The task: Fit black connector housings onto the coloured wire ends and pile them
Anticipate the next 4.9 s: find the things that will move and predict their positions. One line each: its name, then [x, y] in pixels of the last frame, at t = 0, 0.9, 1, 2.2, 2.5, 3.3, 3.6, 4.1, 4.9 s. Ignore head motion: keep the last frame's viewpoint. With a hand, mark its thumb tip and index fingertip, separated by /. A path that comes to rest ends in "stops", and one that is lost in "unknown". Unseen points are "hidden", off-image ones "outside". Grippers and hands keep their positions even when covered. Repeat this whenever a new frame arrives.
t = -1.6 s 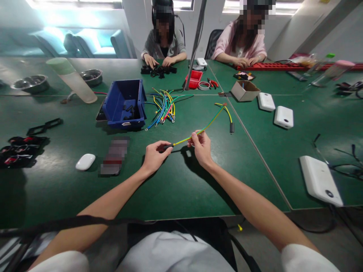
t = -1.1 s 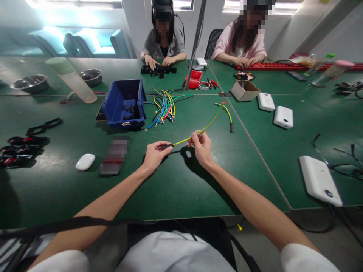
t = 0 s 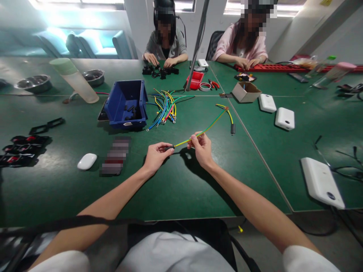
right hand: [193, 136]/[194, 137] [189, 138]/[191, 138] [188, 138]/[190, 139] [187, 139]/[190, 140] [186, 140]/[189, 140] [186, 139]/[189, 140] [187, 138]/[190, 138] stops

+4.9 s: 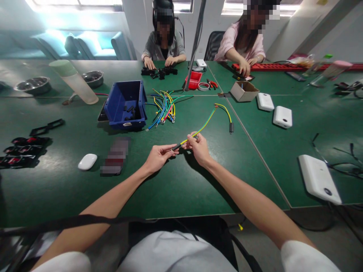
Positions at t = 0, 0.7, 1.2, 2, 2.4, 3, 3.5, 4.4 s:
yellow-green wire: [200, 131] [197, 128] [209, 129] [244, 109] [240, 111] [238, 111] [231, 111] [231, 112]
black connector housing: [176, 147] [180, 148] [191, 150] [225, 133] [225, 132] [233, 133] hidden hidden
left hand: [177, 152]/[178, 145] [178, 155]/[178, 149] [178, 158]/[179, 158] [178, 159]/[179, 163] [178, 159]/[179, 163] [179, 160]/[180, 164] [179, 160]/[180, 163] [177, 154]/[177, 157]
right hand: [187, 135]/[190, 136] [189, 134]/[192, 131] [201, 135]/[204, 131] [236, 119]/[240, 112] [235, 119]/[239, 113] [238, 119]/[240, 116] [234, 118]/[234, 116] [233, 118]/[233, 117]

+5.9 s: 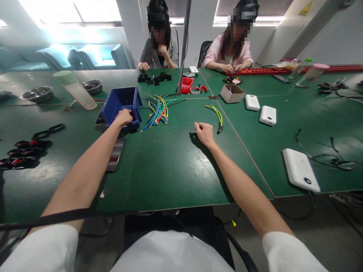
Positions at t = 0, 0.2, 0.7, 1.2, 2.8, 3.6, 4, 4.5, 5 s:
yellow-green wire: hidden hidden hidden hidden hidden [168, 106] [170, 101] [171, 101] [175, 103]
right hand: [195, 123]/[196, 131] [196, 123]/[196, 131] [199, 122]/[197, 130] [201, 121]/[199, 128] [159, 108]/[165, 112] [165, 108]/[166, 113] [164, 102]/[167, 107] [169, 99]/[168, 105] [168, 118]/[172, 112]

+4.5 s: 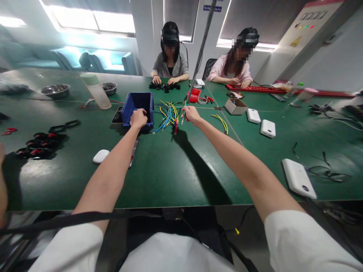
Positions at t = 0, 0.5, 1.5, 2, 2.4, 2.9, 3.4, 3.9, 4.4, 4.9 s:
yellow-green wire: [185, 108] [191, 110] [207, 118] [208, 118] [208, 118] [208, 118] [208, 119] [209, 121] [211, 122] [214, 121]
black connector housing: hidden hidden hidden [139, 106] [157, 120] [174, 139] [174, 147] stops
left hand: [146, 118]/[146, 114] [147, 118]/[146, 114] [146, 118]/[146, 114] [141, 108]/[140, 105] [159, 123]/[158, 120] [176, 142]/[176, 139] [176, 149]/[177, 146] stops
right hand: [184, 106]/[182, 111] [184, 123]/[187, 118] [195, 133]/[196, 132] [195, 133]/[196, 132] [195, 134]/[195, 132] [195, 134]/[196, 131] [194, 134]/[196, 129] [192, 135]/[195, 134] stops

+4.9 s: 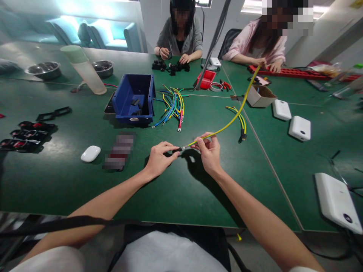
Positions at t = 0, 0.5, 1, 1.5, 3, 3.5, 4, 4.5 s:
yellow-green wire: [234, 120] [236, 119] [236, 117] [234, 117] [229, 118] [226, 117] [225, 117] [223, 119]
right hand: [199, 139]/[203, 137] [198, 139]/[202, 138] [197, 140]/[201, 139] [196, 140]/[200, 140] [193, 143]/[197, 141] [190, 145]/[194, 143] [189, 145]/[193, 143] [191, 143]/[195, 140]

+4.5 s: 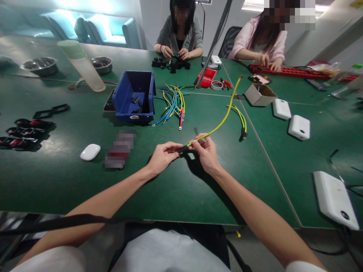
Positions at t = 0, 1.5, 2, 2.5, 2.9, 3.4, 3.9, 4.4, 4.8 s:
yellow-green wire: [226, 117] [225, 117] [226, 117] [211, 115] [206, 118] [206, 118] [205, 117] [219, 132] [210, 129]
black connector housing: [183, 150] [183, 149] [184, 149] [185, 153] [185, 156] [185, 157] [184, 155] [180, 153] [184, 156]
left hand: [181, 156]/[184, 148] [182, 155]/[183, 147] [182, 155]/[183, 148] [186, 157]/[184, 156] [187, 162]/[184, 159] [187, 162]/[184, 159] [186, 162]/[182, 159] [179, 159]/[179, 163] [184, 160]/[183, 158]
right hand: [193, 142]/[197, 139] [193, 142]/[196, 139] [192, 142]/[196, 139] [190, 146]/[191, 141] [189, 148]/[189, 142] [189, 147]/[188, 140] [188, 147]/[187, 139] [182, 152]/[184, 143] [185, 152]/[189, 142]

